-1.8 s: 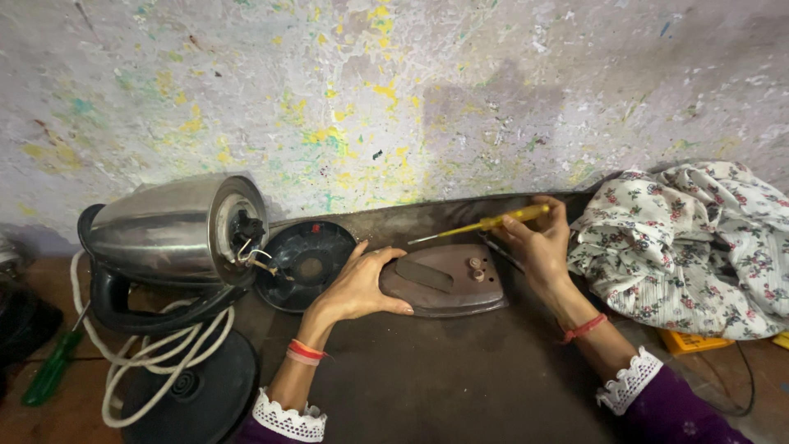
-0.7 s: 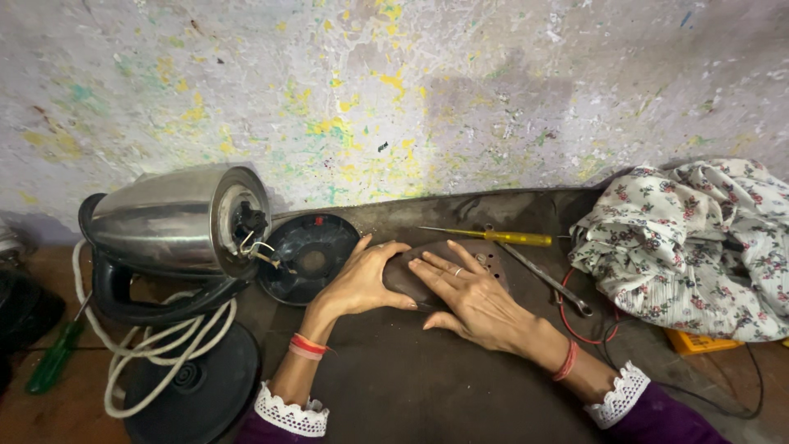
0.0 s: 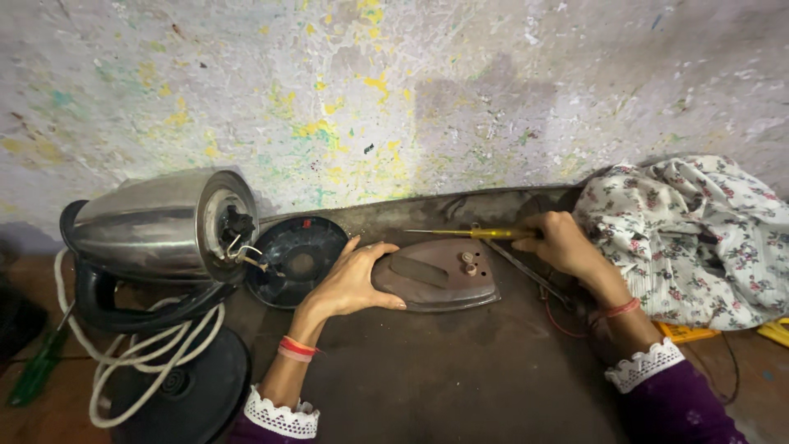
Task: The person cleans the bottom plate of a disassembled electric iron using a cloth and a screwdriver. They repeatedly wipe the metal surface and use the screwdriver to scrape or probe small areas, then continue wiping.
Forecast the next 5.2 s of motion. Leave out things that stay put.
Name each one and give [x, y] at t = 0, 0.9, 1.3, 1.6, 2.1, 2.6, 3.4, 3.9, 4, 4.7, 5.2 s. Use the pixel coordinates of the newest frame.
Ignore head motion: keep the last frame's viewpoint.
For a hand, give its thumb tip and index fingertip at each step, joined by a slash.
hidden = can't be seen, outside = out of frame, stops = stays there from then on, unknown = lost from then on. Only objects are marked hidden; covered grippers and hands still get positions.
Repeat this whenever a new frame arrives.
yellow-handled screwdriver: [481, 233] [490, 190] [505, 215] [501, 216] [516, 194] [447, 232] [395, 189] [408, 200] [407, 201] [400, 198] [407, 201]
yellow-handled screwdriver: hidden hidden hidden hidden hidden hidden [622, 277] [622, 277] [569, 242] [562, 212] [534, 229]
white floral cloth: [684, 242] [684, 242] [684, 242] [684, 242] [684, 242] [684, 242] [702, 240] [677, 243] stops
left hand: [402, 308]/[395, 249] [402, 310]/[395, 250] [401, 310]/[395, 250] [401, 311]/[395, 250] [401, 310]/[396, 250] [391, 254]/[387, 232] [350, 218]/[362, 233] [358, 226]/[370, 241] stops
right hand: [518, 245]/[520, 226] [523, 206]/[532, 191] [514, 213]/[529, 199] [512, 214]/[525, 200] [559, 189]/[581, 174] [492, 218]/[491, 210] [615, 250]/[632, 249] [587, 202]/[587, 196] [558, 225]/[565, 218] [556, 226]/[558, 202] [555, 201]/[539, 184]

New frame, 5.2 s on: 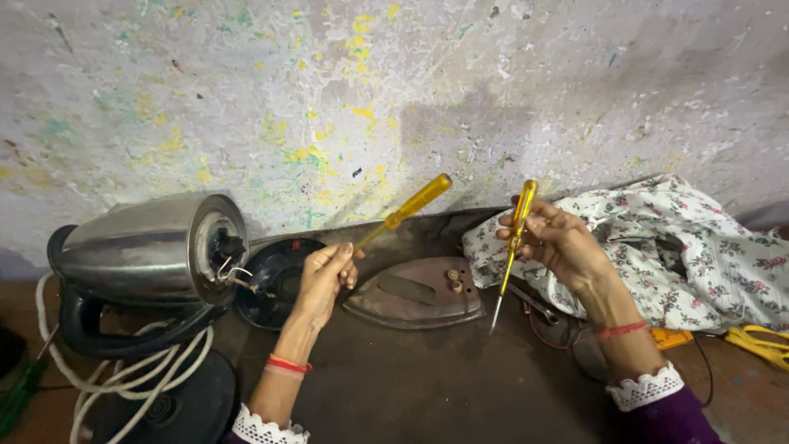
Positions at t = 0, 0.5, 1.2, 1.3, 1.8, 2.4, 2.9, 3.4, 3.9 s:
yellow-handled screwdriver: [394, 220] [420, 224] hidden hidden hidden hidden hidden hidden hidden
yellow-handled screwdriver: [514, 244] [480, 276] [477, 279] [480, 280] [481, 277] [498, 269] [517, 224] [521, 223] [506, 220]
left hand: [348, 246]/[360, 259] [369, 251]/[378, 265] outside [54, 384]/[77, 354] [454, 273]/[454, 222] [465, 308]/[443, 249] [461, 302]/[446, 264] [461, 302]/[446, 266] [444, 267]/[440, 257]
right hand: [532, 218]/[517, 203] [517, 224]/[509, 211] [484, 237]/[478, 250] [485, 236]/[479, 248] [477, 252]/[482, 236] [498, 240]/[492, 238] [535, 209]/[538, 191] [539, 207]/[547, 184] [536, 208]/[526, 198]

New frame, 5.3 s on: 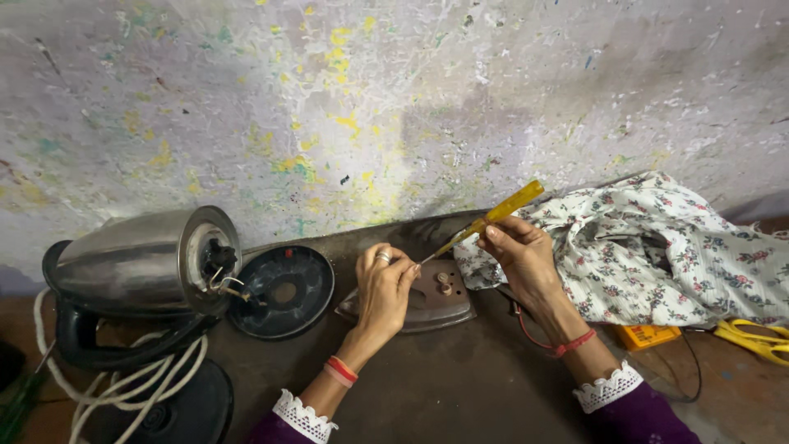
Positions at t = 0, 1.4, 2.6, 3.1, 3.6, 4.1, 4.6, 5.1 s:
yellow-handled screwdriver: [481, 223] [475, 234] [471, 238] [466, 242] [464, 247] stops
left hand: [417, 267]/[414, 274] [407, 260]/[404, 262] stops
right hand: [494, 229]/[491, 219] [513, 221]/[516, 213] [487, 238]/[485, 235] [481, 248]/[480, 228] [476, 250]/[478, 238] [476, 247]/[476, 243] [478, 245]/[470, 244] [489, 236]/[475, 248]

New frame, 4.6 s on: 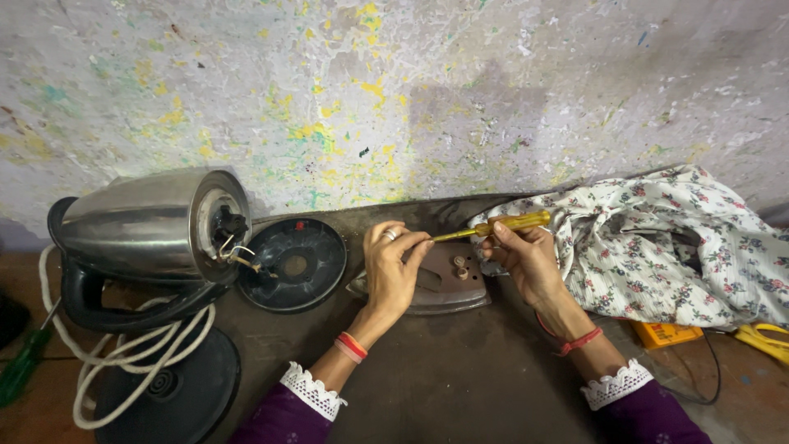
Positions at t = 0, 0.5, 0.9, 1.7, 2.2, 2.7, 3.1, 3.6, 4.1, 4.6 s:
yellow-handled screwdriver: [485, 229] [483, 229] [483, 234] [544, 219] [548, 221] [547, 239] stops
left hand: [431, 243]/[425, 237] [431, 241]/[424, 242] [434, 248]/[427, 242] [432, 252]/[432, 241] [414, 266]/[407, 232] [396, 316]/[396, 244] [395, 314]/[383, 235] [395, 314]/[376, 222] [392, 313]/[391, 249] [395, 312]/[391, 248]
right hand: [500, 227]/[491, 225] [513, 218]/[496, 229] [496, 230]/[492, 222] [546, 203]/[540, 208] [572, 195]/[561, 196] [451, 275]/[446, 236] [413, 360]/[403, 266] [402, 330]/[402, 247] [408, 365]/[397, 277] [435, 302]/[425, 257]

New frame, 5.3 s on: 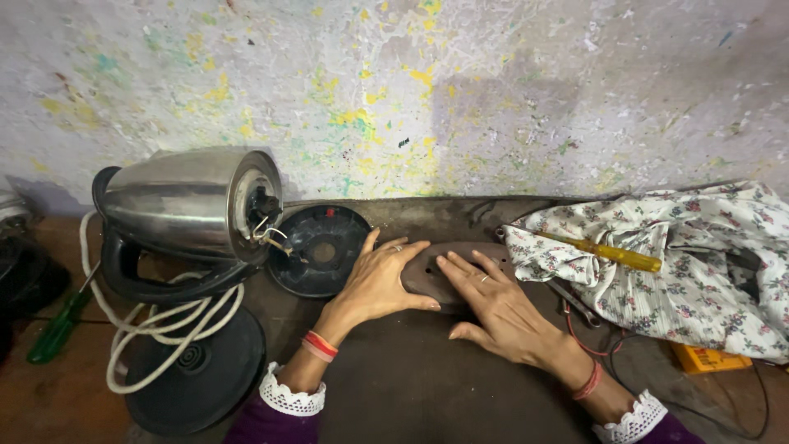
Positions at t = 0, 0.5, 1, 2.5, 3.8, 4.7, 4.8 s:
left hand: [437, 309]/[424, 241] [442, 307]/[427, 227] [442, 308]/[428, 226] [436, 313]/[423, 218] [437, 315]/[425, 225] [437, 315]/[424, 218] [435, 314]/[424, 217]
right hand: [446, 338]/[445, 259] [437, 354]/[433, 271] [442, 330]/[457, 246] [453, 336]/[437, 289] [465, 356]/[449, 301] [433, 330]/[422, 282] [434, 331]/[423, 283]

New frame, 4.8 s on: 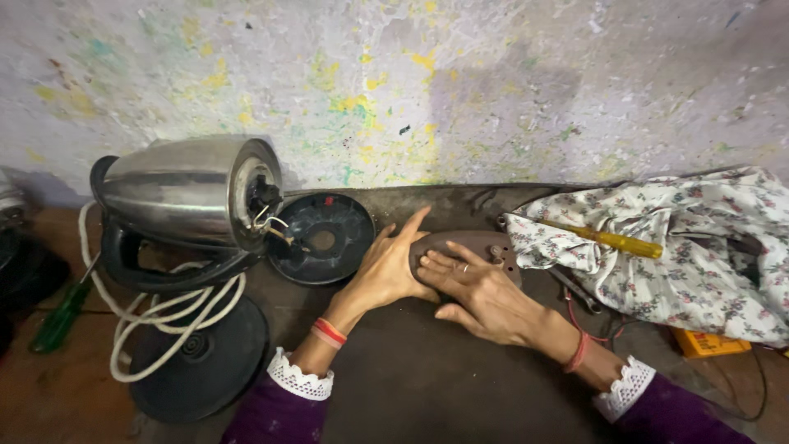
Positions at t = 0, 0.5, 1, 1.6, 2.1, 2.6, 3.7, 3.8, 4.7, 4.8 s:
right hand: [436, 316]/[424, 268] [439, 321]/[427, 276] [479, 329]/[465, 285] [486, 322]/[477, 277] [446, 316]/[444, 256] [442, 329]/[441, 260] [425, 320]/[448, 247] [424, 326]/[441, 255] [451, 293]/[452, 255] [472, 275]/[469, 243]

